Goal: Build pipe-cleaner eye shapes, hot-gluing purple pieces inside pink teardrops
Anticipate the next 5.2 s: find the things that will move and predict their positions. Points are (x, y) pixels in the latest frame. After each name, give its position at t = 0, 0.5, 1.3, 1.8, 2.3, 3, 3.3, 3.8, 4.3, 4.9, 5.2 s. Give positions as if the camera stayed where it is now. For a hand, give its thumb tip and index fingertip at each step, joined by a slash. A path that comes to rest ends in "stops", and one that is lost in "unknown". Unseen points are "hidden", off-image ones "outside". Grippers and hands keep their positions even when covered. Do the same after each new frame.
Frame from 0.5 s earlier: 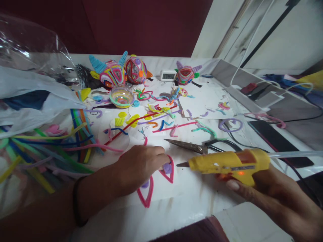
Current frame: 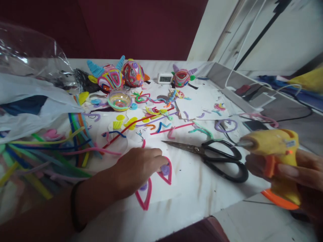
yellow hot glue gun: (278, 149) (236, 143) (221, 140) (222, 140) stops
left hand: (158, 166)/(163, 170) (152, 163)/(161, 168) (150, 163)/(160, 168) (151, 164)/(162, 168) (154, 165)/(164, 169) (158, 165)/(161, 172) (158, 167)/(158, 174) stops
right hand: (269, 157)/(262, 165) (235, 153)/(233, 152) (223, 141)/(223, 141) (188, 140)/(193, 147) (183, 139)/(188, 143) (177, 172)/(177, 173) (169, 172)/(169, 174) (168, 170)/(169, 172) (167, 171)/(165, 172) (176, 174)/(172, 176) (178, 180)/(169, 176)

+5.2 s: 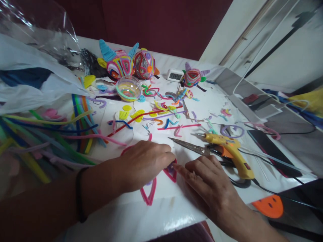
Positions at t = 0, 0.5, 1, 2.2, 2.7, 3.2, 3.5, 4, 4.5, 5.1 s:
left hand: (165, 163)/(167, 169) (164, 164)/(167, 168) (163, 162)/(169, 165) (161, 160)/(169, 162) (164, 159)/(170, 162) (164, 160)/(170, 163) (163, 161)/(170, 163) (163, 161)/(166, 164) (164, 162)/(167, 164) (165, 161)/(164, 165)
right hand: (185, 178)/(176, 172) (180, 179)/(170, 169) (195, 183)/(185, 171) (211, 180)/(200, 169) (214, 179)/(203, 168) (192, 195)/(178, 183) (193, 195)/(177, 179) (189, 173)/(177, 166) (185, 170)/(175, 166) (188, 170)/(177, 168)

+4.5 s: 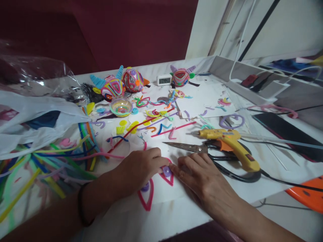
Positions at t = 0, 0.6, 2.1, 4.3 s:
yellow hot glue gun: (231, 138) (231, 138) (231, 138) (239, 133)
left hand: (161, 168)/(165, 169) (161, 166)/(162, 170) (160, 167)/(161, 172) (159, 170)/(159, 172)
right hand: (179, 173)/(171, 170) (180, 173)/(172, 172) (230, 160)/(234, 160) (251, 153)/(249, 153)

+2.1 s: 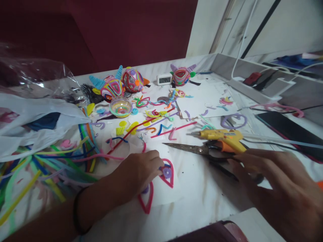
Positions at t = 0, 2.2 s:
yellow hot glue gun: (232, 138) (241, 135)
right hand: (232, 162)/(236, 162) (254, 156)/(251, 155)

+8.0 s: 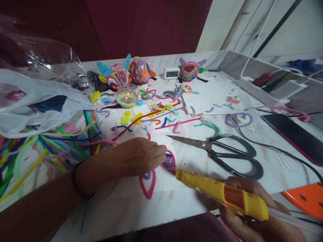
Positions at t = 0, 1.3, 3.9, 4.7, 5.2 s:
yellow hot glue gun: (231, 196) (211, 194) (251, 171) (248, 141) (239, 141)
right hand: (220, 201)/(219, 191) (205, 197)/(203, 191) (230, 191)/(227, 180) (245, 150)/(239, 149) unknown

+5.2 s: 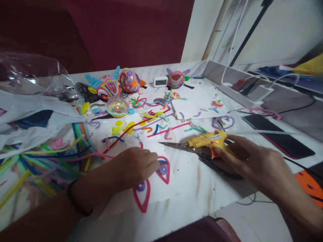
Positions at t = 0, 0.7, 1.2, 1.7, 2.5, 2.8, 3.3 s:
yellow hot glue gun: (225, 144) (217, 144) stops

